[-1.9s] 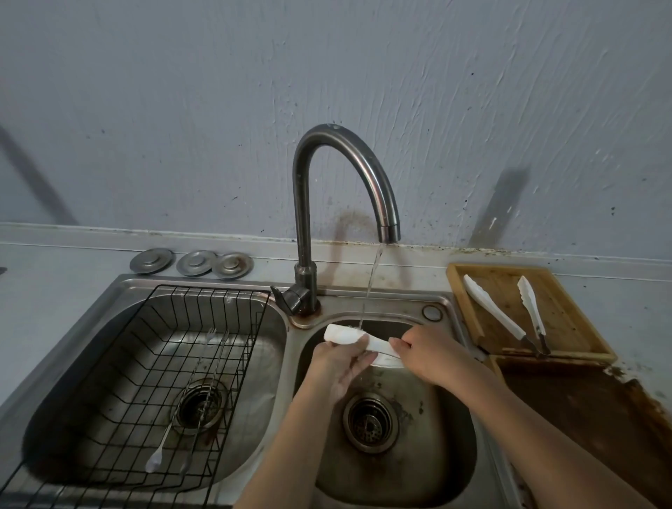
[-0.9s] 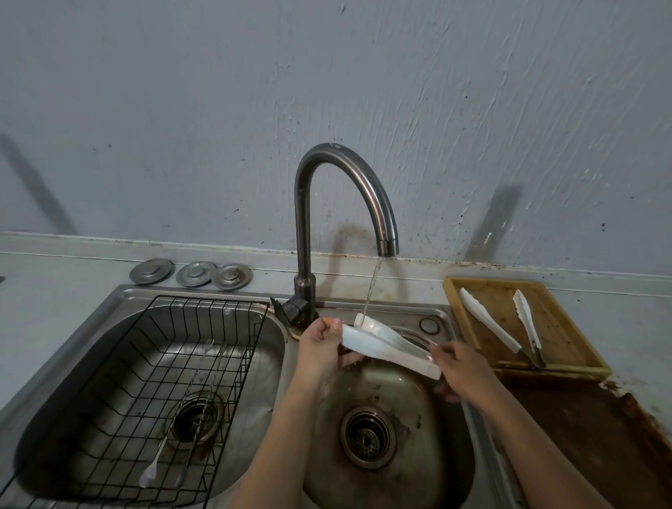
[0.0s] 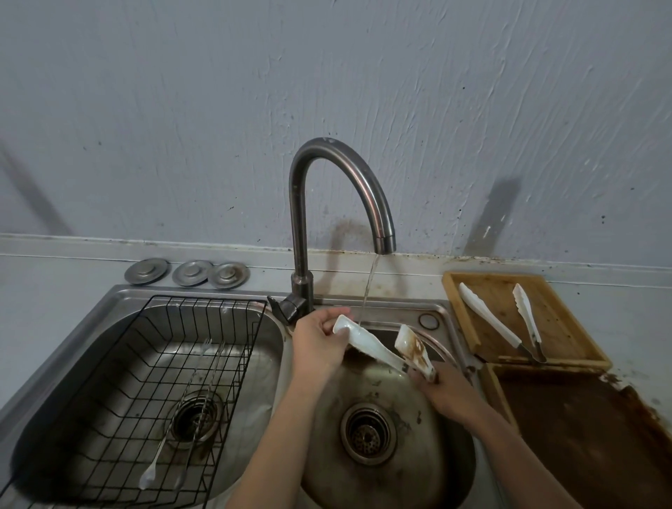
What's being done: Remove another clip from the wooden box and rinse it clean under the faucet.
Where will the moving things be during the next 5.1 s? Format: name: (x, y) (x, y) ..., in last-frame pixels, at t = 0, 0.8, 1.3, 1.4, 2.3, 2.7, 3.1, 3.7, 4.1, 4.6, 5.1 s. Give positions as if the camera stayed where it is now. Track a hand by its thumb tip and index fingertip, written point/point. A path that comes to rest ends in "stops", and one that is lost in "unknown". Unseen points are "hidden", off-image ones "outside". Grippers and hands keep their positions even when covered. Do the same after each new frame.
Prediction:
white plastic-tipped tongs: (399, 358) (425, 361) (392, 349) (391, 348) (393, 351) (375, 325) (359, 325) (364, 334) (367, 337) (381, 363) (393, 369)
left hand: (342, 335)/(350, 314) (363, 360)/(377, 356) (357, 310)/(356, 310) (361, 316)/(355, 313) (357, 346)/(347, 326) (350, 337)/(371, 334) (362, 338)/(360, 332) (376, 348)/(375, 343) (377, 347)/(378, 340) (346, 335)/(365, 346) (372, 356)/(372, 356)
right hand: (408, 369)/(411, 388) (442, 373)/(441, 366) (385, 373)/(388, 378) (383, 372)/(386, 377) (391, 366)/(386, 369) (364, 347)/(355, 341) (351, 349)/(344, 350) (368, 363)/(355, 363) (372, 359)/(361, 354) (393, 383)/(393, 387) (415, 393)/(415, 399)

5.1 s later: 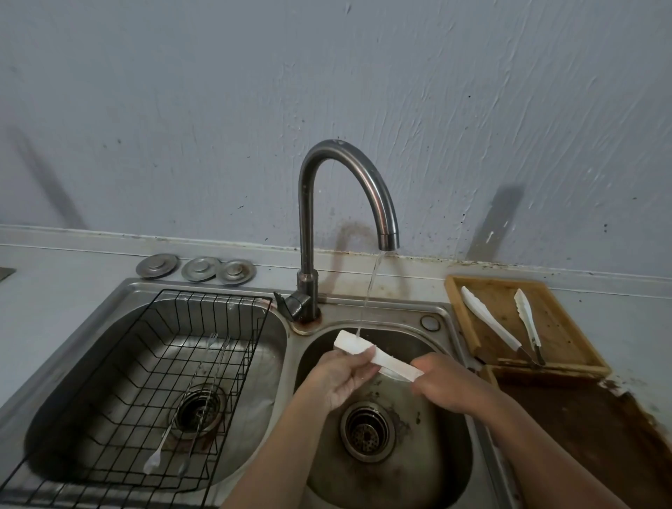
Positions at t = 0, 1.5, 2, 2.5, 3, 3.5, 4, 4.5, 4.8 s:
white plastic-tipped tongs: (394, 365) (409, 327) (411, 353) (383, 369) (391, 365) (388, 373) (360, 339) stops
left hand: (373, 352)/(374, 352) (342, 316)/(345, 302) (360, 324)/(370, 310) (369, 337)/(370, 335) (379, 328)/(389, 341) (339, 315)/(351, 326) (351, 359)/(366, 362) (324, 353)/(333, 353) (311, 317)/(327, 329)
right hand: (414, 389)/(414, 394) (406, 350)/(421, 307) (403, 372)/(414, 338) (384, 348)/(379, 392) (394, 346)/(389, 386) (378, 350)/(369, 370) (359, 289)/(354, 273) (358, 339)/(377, 310) (361, 330)/(377, 356)

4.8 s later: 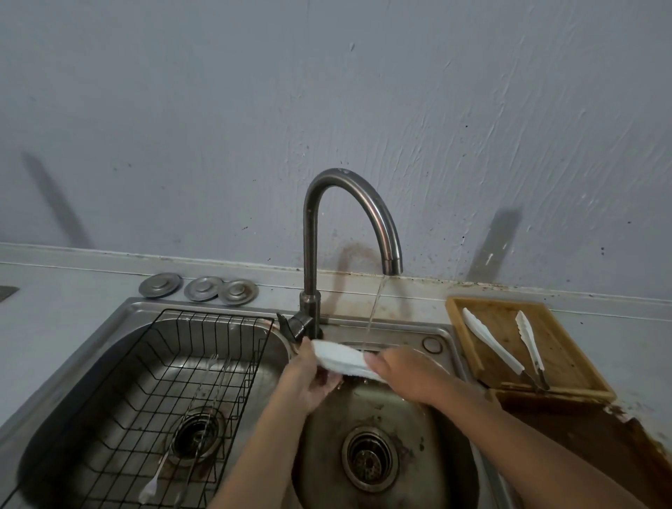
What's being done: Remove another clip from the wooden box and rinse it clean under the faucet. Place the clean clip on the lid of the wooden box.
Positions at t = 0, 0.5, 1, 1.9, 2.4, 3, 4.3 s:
white plastic-tipped tongs: (362, 365) (363, 333) (370, 344) (387, 428) (406, 448) (431, 375) (529, 334)
metal faucet lever handle: (286, 327) (286, 327) (284, 321) (291, 308) (290, 308) (289, 323) (289, 323)
left hand: (314, 338)/(329, 351) (325, 324)/(338, 332) (290, 324)/(283, 326) (295, 320)/(284, 310) (296, 321)/(285, 311) (347, 350)/(299, 340) (490, 344)/(475, 302)
right hand: (365, 353)/(380, 379) (353, 336)/(345, 342) (373, 334)/(359, 367) (388, 409)/(413, 414) (388, 411)/(402, 415) (426, 383)/(447, 396) (525, 324)/(533, 338)

